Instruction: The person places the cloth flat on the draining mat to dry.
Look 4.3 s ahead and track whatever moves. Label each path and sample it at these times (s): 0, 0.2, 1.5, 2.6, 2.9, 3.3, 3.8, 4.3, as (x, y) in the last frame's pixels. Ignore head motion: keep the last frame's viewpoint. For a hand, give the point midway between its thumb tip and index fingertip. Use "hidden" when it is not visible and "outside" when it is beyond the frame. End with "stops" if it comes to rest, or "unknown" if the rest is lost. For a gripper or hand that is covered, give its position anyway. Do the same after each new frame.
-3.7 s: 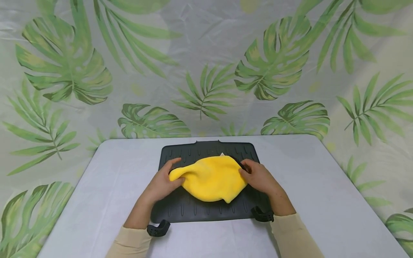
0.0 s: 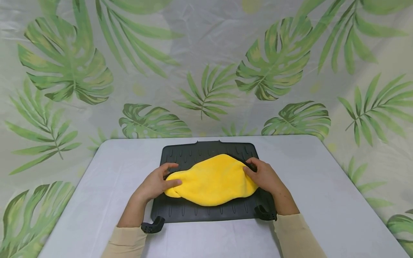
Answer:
left hand: (183, 172) (182, 169) (179, 178) (196, 177) (196, 175) (191, 172) (186, 173) (186, 173)
right hand: (247, 166) (246, 167) (256, 168) (253, 179) (252, 177) (254, 171) (256, 165) (251, 173)

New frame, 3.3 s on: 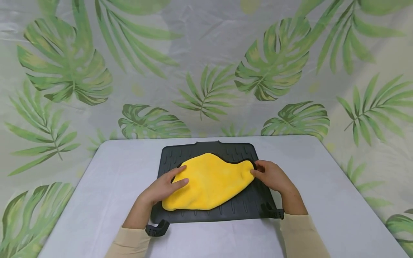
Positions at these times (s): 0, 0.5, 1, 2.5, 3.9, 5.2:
left hand: (190, 173) (185, 173) (185, 174) (183, 175) (180, 174) (177, 193)

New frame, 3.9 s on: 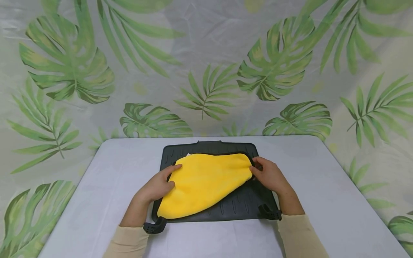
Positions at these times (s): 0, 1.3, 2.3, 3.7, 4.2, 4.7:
left hand: (181, 173) (179, 192) (186, 166) (183, 191) (185, 174) (187, 151)
right hand: (252, 164) (247, 171) (250, 162) (248, 163) (244, 168) (240, 157)

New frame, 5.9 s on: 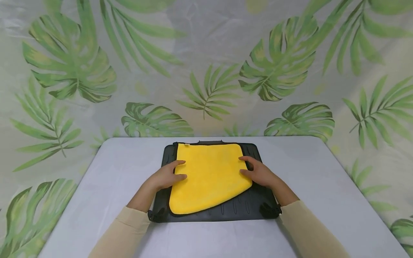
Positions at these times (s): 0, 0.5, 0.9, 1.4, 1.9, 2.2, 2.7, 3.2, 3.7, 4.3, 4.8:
left hand: (188, 168) (188, 190) (189, 195) (188, 194) (186, 198) (185, 187) (187, 154) (188, 160) (183, 189) (201, 195) (184, 191)
right hand: (242, 163) (247, 167) (246, 177) (247, 175) (251, 179) (251, 179) (241, 157) (241, 163) (251, 193) (233, 194) (251, 188)

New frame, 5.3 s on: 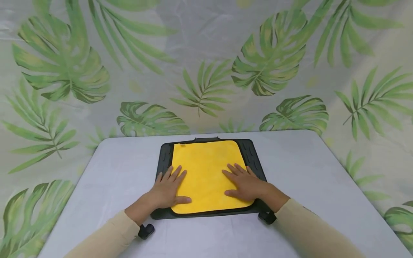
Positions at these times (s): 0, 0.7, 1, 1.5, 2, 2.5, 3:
left hand: (192, 183) (199, 166) (187, 159) (198, 154) (197, 155) (206, 157) (204, 172)
right hand: (226, 180) (216, 170) (229, 159) (215, 156) (225, 149) (219, 149) (217, 169)

